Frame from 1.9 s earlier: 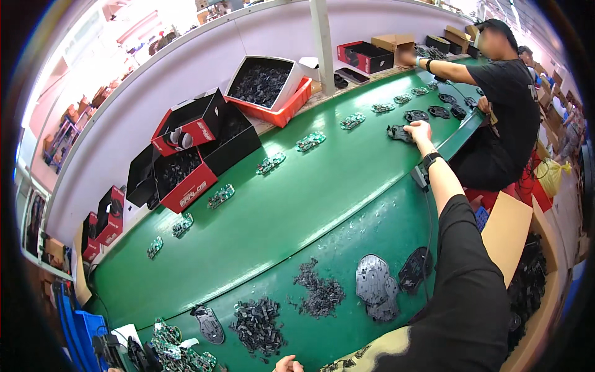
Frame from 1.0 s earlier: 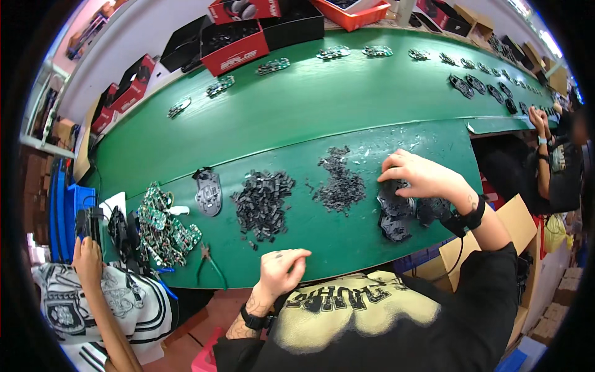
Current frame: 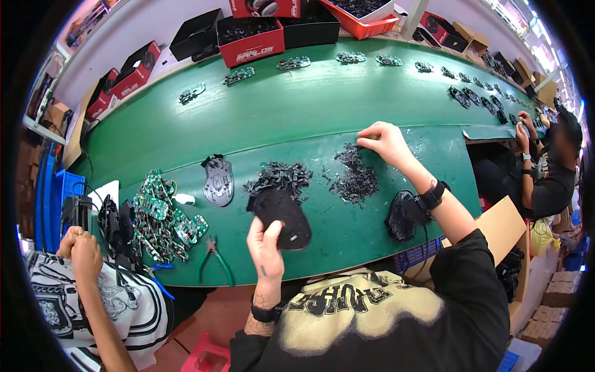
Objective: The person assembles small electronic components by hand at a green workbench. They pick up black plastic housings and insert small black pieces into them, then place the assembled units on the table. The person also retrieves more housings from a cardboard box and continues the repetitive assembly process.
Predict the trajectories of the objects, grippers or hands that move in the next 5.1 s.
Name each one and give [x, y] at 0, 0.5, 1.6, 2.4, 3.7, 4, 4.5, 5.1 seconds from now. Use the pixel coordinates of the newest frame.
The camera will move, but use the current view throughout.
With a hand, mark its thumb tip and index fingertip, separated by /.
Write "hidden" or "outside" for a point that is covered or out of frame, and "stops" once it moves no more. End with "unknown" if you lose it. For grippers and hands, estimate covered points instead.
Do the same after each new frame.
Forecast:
black plastic mouse housing: [282, 219] [258, 229] [281, 226] [295, 228] [251, 245] [252, 244] [299, 221] [404, 126]
small black plastic piece: hidden [362, 153] [322, 236] [338, 236] hidden hidden hidden hidden
left hand: [274, 224]/[276, 208] [251, 233]/[252, 218] [278, 228]/[278, 211] [294, 230]/[295, 210] [255, 244]/[253, 231] [252, 246]/[250, 231] [301, 224]/[300, 214] [321, 213]/[319, 190]
right hand: [359, 143]/[360, 138] [366, 153]/[366, 150] [331, 231]/[328, 228] [344, 222]/[339, 215] [307, 222]/[311, 213] [305, 221]/[305, 214] [322, 220]/[321, 214] [405, 122]/[397, 121]

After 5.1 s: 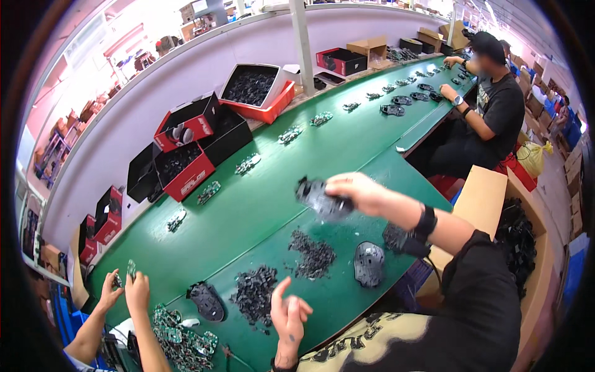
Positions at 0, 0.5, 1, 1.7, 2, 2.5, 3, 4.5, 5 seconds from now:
black plastic mouse housing: [324, 198] [370, 127] [375, 122] [382, 113] stops
black plastic mouse housing: [369, 264] [369, 264] [369, 264] [369, 264] [372, 266] [367, 255] [366, 254] [269, 321] [268, 315]
left hand: [293, 301]/[286, 282] [302, 341]/[300, 327] [304, 347]/[303, 334] [359, 290]/[346, 283] [328, 345]/[326, 341] outside outside [267, 322]/[261, 309] [267, 316]/[258, 303]
right hand: [328, 189]/[323, 192] [369, 122]/[371, 121] [375, 117]/[377, 115] [379, 240]/[368, 226] [379, 255]/[373, 239] [372, 246]/[369, 237] [378, 262]/[366, 252] [290, 272]/[286, 269] [296, 313]/[287, 312]

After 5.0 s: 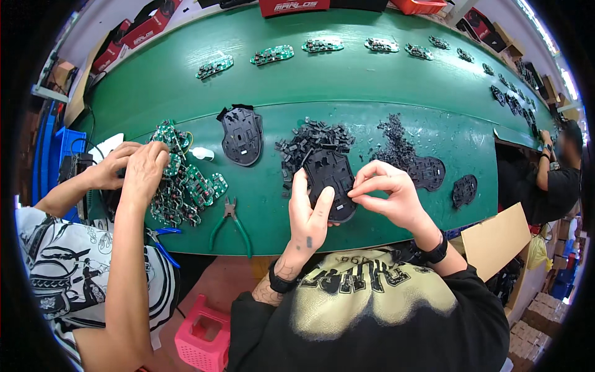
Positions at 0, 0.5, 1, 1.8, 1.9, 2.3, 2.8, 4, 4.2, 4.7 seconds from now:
black plastic mouse housing: [330, 185] [334, 185] [300, 194] [357, 174] [368, 174] [404, 157] [478, 96] [490, 93] stops
black plastic mouse housing: [425, 173] [425, 173] [425, 173] [425, 173] [425, 173] [425, 173] [425, 173] [429, 182] [430, 188] [352, 212]
left hand: [329, 186]/[321, 164] [334, 189]/[325, 168] [301, 198]/[293, 178] [370, 187]/[346, 156] [378, 186]/[355, 155] [406, 179]/[388, 148] [331, 221]/[336, 215] [415, 183]/[410, 179] [418, 183]/[416, 178] [344, 191]/[354, 185]
right hand: [360, 200]/[355, 193] [357, 198]/[361, 193] [348, 169]/[349, 162] [383, 178]/[385, 173] [388, 173]/[389, 166] [422, 152]/[413, 141] [485, 94]/[492, 95] [403, 120]/[401, 113] [401, 122]/[398, 114] [418, 118]/[415, 114]

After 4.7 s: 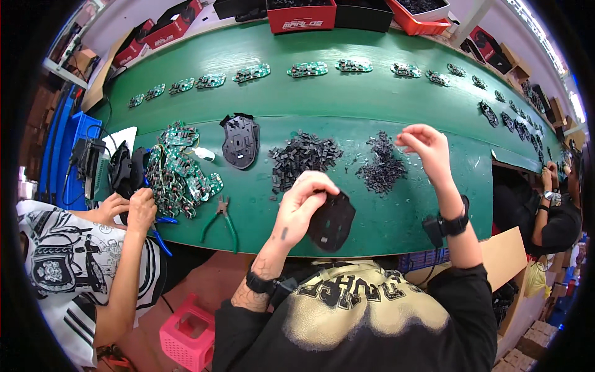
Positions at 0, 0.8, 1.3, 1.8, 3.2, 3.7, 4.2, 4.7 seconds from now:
black plastic mouse housing: [330, 219] [307, 199] [308, 194] [307, 198] [343, 180] [441, 121] [471, 106] [484, 106]
small black plastic piece: [396, 141] [325, 212] [327, 208] [324, 208] hidden hidden hidden hidden
left hand: [325, 200]/[334, 195] [301, 191]/[292, 177] [301, 188]/[293, 174] [304, 194]/[293, 179] [346, 188]/[331, 155] [342, 210]/[343, 185] [306, 249]/[321, 235] [340, 231]/[352, 228]
right hand: [406, 135]/[403, 132] [331, 216]/[328, 210] [333, 211]/[333, 205] [328, 213]/[334, 201] [357, 176]/[359, 164] [448, 114]/[448, 108] [475, 102]/[478, 105] [487, 102]/[485, 102]

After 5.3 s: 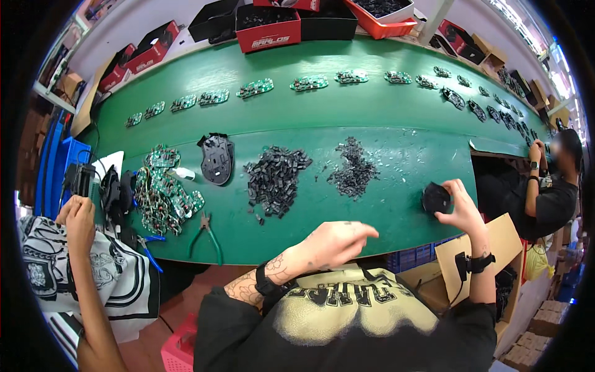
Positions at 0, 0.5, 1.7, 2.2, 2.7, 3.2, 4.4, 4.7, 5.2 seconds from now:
black plastic mouse housing: [436, 199] [288, 213] [291, 198] [295, 195] [298, 196] [275, 200] [318, 178] [330, 175] [343, 175]
left hand: [362, 244]/[374, 234] [292, 216]/[292, 202] [293, 196]/[286, 175] [297, 192]/[293, 175] [301, 195]/[296, 178] [276, 198]/[271, 181] [314, 183]/[305, 162] [331, 182]/[319, 156] [346, 182]/[334, 156]
right hand: [440, 216]/[445, 186] [340, 179]/[339, 165] [315, 212]/[314, 205] [320, 209]/[320, 203] [318, 211]/[323, 202] [316, 164]/[316, 154] [338, 173]/[337, 167] [353, 171]/[354, 170] [358, 171]/[354, 161]

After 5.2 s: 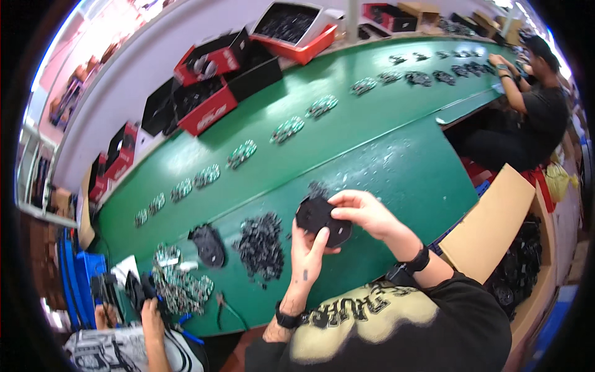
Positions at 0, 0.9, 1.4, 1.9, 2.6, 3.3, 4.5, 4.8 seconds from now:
black plastic mouse housing: [323, 220] [406, 102] [432, 102] stops
bunch of black mouse housings: hidden hidden [534, 253] [534, 253] [527, 276] [525, 279] [554, 279] [526, 222]
left hand: [324, 229]/[307, 207] [243, 287]/[226, 271] [431, 250]/[439, 231] [522, 262]/[522, 242] [514, 270]/[511, 254] [521, 276]/[510, 272] [547, 293]/[551, 255] [514, 234]/[522, 228]
right hand: [333, 213]/[327, 204] [412, 90]/[416, 92] [552, 215]/[551, 213] [545, 257]/[540, 256] [528, 289]/[520, 289] [529, 283]/[527, 275] [552, 289]/[547, 276] [530, 222]/[533, 199]

